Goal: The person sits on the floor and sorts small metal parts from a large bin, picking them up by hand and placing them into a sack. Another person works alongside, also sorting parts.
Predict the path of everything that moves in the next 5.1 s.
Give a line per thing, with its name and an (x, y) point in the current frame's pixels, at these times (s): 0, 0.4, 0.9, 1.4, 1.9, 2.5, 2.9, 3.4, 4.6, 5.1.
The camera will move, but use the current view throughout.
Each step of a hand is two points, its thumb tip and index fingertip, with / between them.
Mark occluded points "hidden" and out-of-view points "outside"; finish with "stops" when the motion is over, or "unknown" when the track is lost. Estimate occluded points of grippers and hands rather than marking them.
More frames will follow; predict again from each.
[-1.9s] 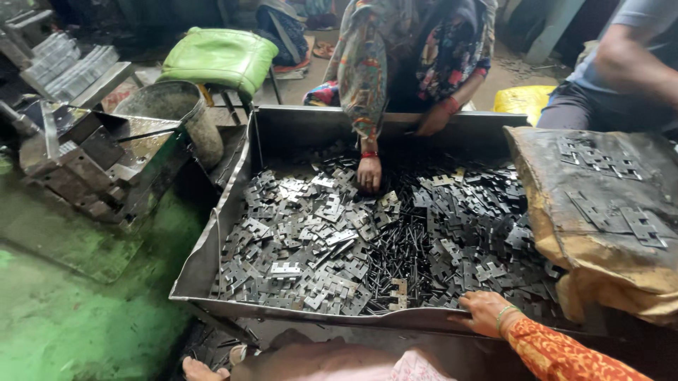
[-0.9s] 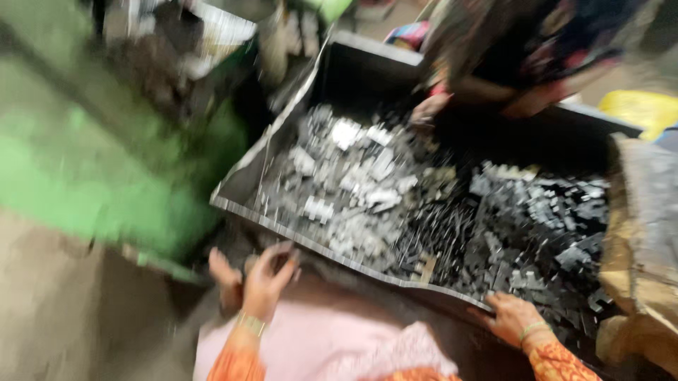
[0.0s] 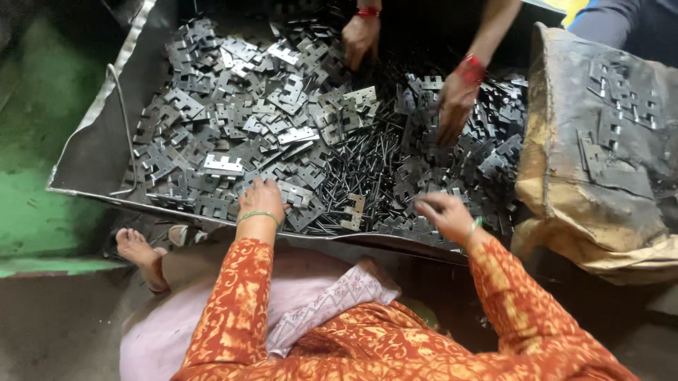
silver notched hinge leaf: hidden (292, 188) (303, 207) (257, 185) (277, 191) (292, 189) (321, 206) (386, 178) (620, 168) hidden
dark notched hinge leaf: hidden (407, 174) (391, 137) (388, 129) (405, 130) (372, 151) (348, 186) (391, 177) (627, 170) hidden
dark notched hinge leaf: hidden hidden hidden hidden hidden hidden hidden hidden (435, 164) (418, 161)
left hand: (285, 206)/(269, 184) (285, 199)/(285, 181) (305, 207)/(307, 197) (279, 175)/(264, 163) (291, 185)/(290, 182) (308, 182)/(300, 186) (285, 176)/(317, 184) (339, 199)/(323, 176) (274, 190)/(276, 185) (279, 187)/(282, 180)
right hand: (416, 205)/(413, 196) (402, 172)/(405, 150) (387, 136)/(379, 112) (388, 135)/(378, 125) (396, 126)/(395, 114) (377, 152)/(375, 149) (355, 196)/(347, 178) (400, 188)/(392, 166) (423, 166)/(427, 151) (357, 145)/(354, 137)

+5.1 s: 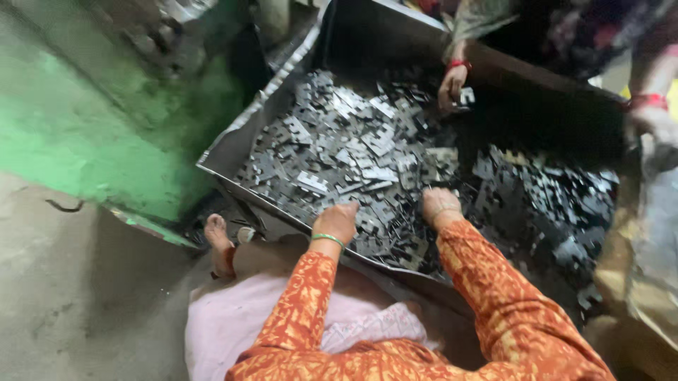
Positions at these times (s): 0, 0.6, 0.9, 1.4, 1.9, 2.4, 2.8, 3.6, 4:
silver notched hinge leaf: (347, 208) (310, 188) (356, 222) (387, 239) (436, 229) outside outside hidden hidden
dark notched hinge leaf: (486, 226) (464, 215) (451, 209) (413, 225) (443, 229) outside outside hidden hidden
silver notched hinge leaf: hidden hidden hidden hidden hidden hidden (339, 201) (363, 220) (364, 219)
left hand: (349, 215)/(353, 210) (332, 192)/(316, 175) (358, 208)/(361, 198) (384, 220)/(394, 213) (363, 230)/(357, 223) (337, 234)/(337, 225) (348, 200)/(346, 195) (356, 226)/(359, 214) (360, 223)/(363, 212)
right hand: (428, 197)/(426, 189) (434, 200)/(436, 194) (438, 220)/(436, 194) (417, 227)/(411, 207) (448, 239)/(444, 220) outside outside (473, 229)/(471, 207) (433, 240)/(411, 228)

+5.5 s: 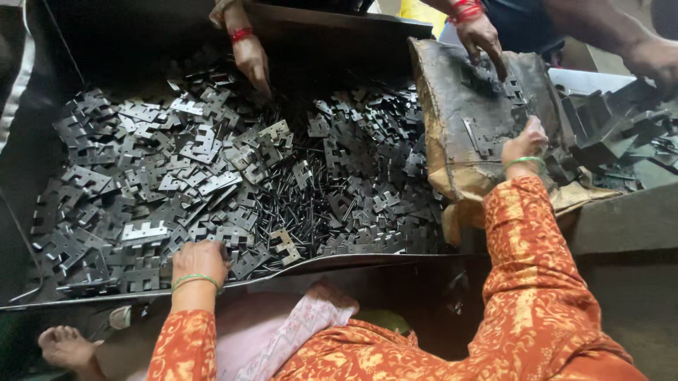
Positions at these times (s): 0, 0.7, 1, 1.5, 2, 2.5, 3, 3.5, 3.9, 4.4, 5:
silver notched hinge leaf: hidden hidden (228, 240) (227, 234) (210, 230) (205, 215) (261, 223) (260, 238) (264, 221) (307, 191) (516, 129)
dark notched hinge leaf: hidden hidden (357, 175) (300, 199) (291, 196) (283, 193) (258, 198) (261, 235) (269, 218) (313, 190) (521, 129)
left hand: (222, 254)/(218, 253) (245, 253)/(234, 242) (230, 235)/(226, 230) (232, 245)/(226, 235) (222, 228)/(213, 222) (224, 228)/(194, 206) (273, 219)/(274, 210) (239, 217)/(261, 216) (241, 217)/(257, 209) (293, 234)/(273, 215) (273, 229)/(273, 225)
right hand: (517, 131)/(523, 112) (333, 202)/(334, 179) (343, 179)/(345, 164) (294, 201)/(284, 197) (307, 208)/(278, 215) (292, 196)/(275, 186) (266, 200)/(252, 191) (277, 236)/(254, 215) (276, 222)/(258, 202) (323, 196)/(313, 186) (514, 136)/(521, 117)

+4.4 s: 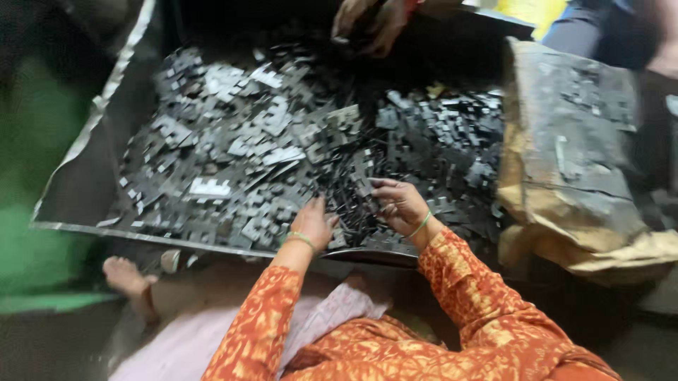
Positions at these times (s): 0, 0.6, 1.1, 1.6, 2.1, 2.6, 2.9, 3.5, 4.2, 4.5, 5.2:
silver notched hinge leaf: (362, 180) (610, 157) (594, 169) hidden hidden hidden hidden hidden hidden hidden hidden
dark notched hinge leaf: (369, 180) (616, 158) (603, 172) hidden hidden hidden hidden hidden hidden hidden hidden
silver notched hinge leaf: hidden hidden hidden (286, 211) (287, 214) (288, 208) (267, 199) (316, 197) (455, 157) (595, 155) (595, 168)
dark notched hinge leaf: hidden hidden hidden (413, 182) (384, 177) (363, 177) (350, 177) (326, 199) (462, 159) (602, 157) (603, 170)
left hand: (339, 220)/(323, 197) (323, 210)/(323, 206) (276, 201)/(275, 181) (287, 219)/(277, 214) (282, 220)/(283, 216) (281, 219)/(284, 214) (287, 188)/(293, 191) (299, 183)/(309, 180) (264, 223)/(254, 206) (289, 215)/(285, 211) (301, 221)/(300, 218)
right hand: (377, 188)/(368, 176) (605, 164)/(618, 145) (410, 229)/(424, 194) (419, 174)/(420, 163) (381, 188)/(377, 163) (344, 195)/(341, 181) (344, 181)/(341, 172) (336, 213)/(326, 183) (465, 171)/(467, 148) (607, 160)/(615, 140) (398, 206)/(401, 200)

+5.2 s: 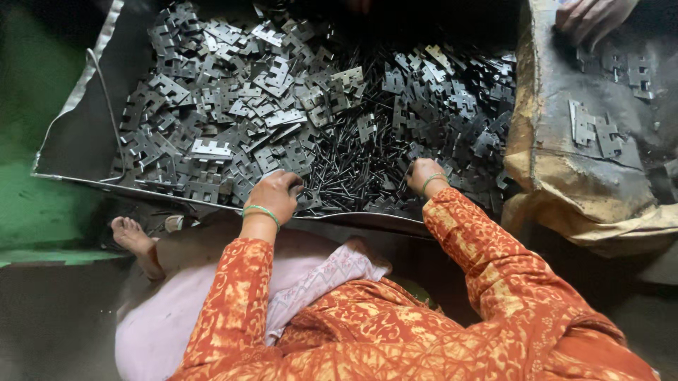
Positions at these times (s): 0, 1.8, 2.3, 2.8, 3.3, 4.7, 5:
silver notched hinge leaf: (296, 187) hidden (280, 157) hidden hidden (459, 101) (653, 115)
dark notched hinge leaf: hidden hidden (425, 168) (408, 159) (390, 149) (466, 106) (659, 118)
left hand: (303, 188)/(302, 185) (303, 150)/(281, 130) (297, 167)/(298, 149) (320, 206)/(316, 198) (337, 193)/(339, 193) (293, 192)/(271, 178) (283, 196)/(266, 166)

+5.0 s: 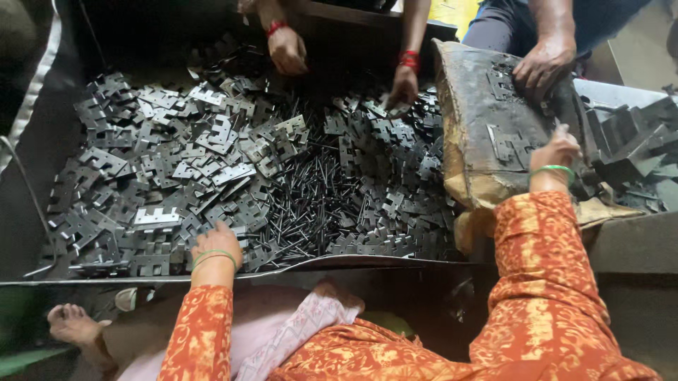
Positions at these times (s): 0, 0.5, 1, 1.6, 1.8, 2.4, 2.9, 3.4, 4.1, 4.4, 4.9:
silver notched hinge leaf: (555, 127) (550, 157) hidden hidden hidden hidden hidden hidden hidden hidden hidden
dark notched hinge leaf: (560, 129) (556, 159) hidden hidden hidden hidden hidden hidden hidden hidden hidden
silver notched hinge leaf: hidden hidden (234, 214) (213, 217) (221, 211) (230, 212) (240, 208) (254, 200) (219, 217) (265, 226) (278, 233)
dark notched hinge leaf: hidden hidden hidden hidden hidden hidden hidden (365, 179) (356, 180) (300, 208) (307, 204)
left hand: (244, 249)/(221, 221) (238, 245)/(236, 225) (238, 216)/(244, 200) (223, 209)/(210, 193) (237, 208)/(215, 188) (254, 202)/(245, 195) (259, 197)/(251, 194) (277, 216)/(267, 212) (248, 227)/(232, 209) (268, 219)/(257, 205) (278, 217)/(283, 211)
right hand: (545, 139)/(562, 114) (394, 194)/(395, 179) (387, 201)/(379, 192) (346, 166)/(338, 146) (311, 204)/(278, 178) (308, 218)/(282, 212) (319, 198)/(303, 191) (354, 186)/(355, 171) (356, 182)/(352, 174) (310, 211)/(308, 200) (317, 213)/(307, 201)

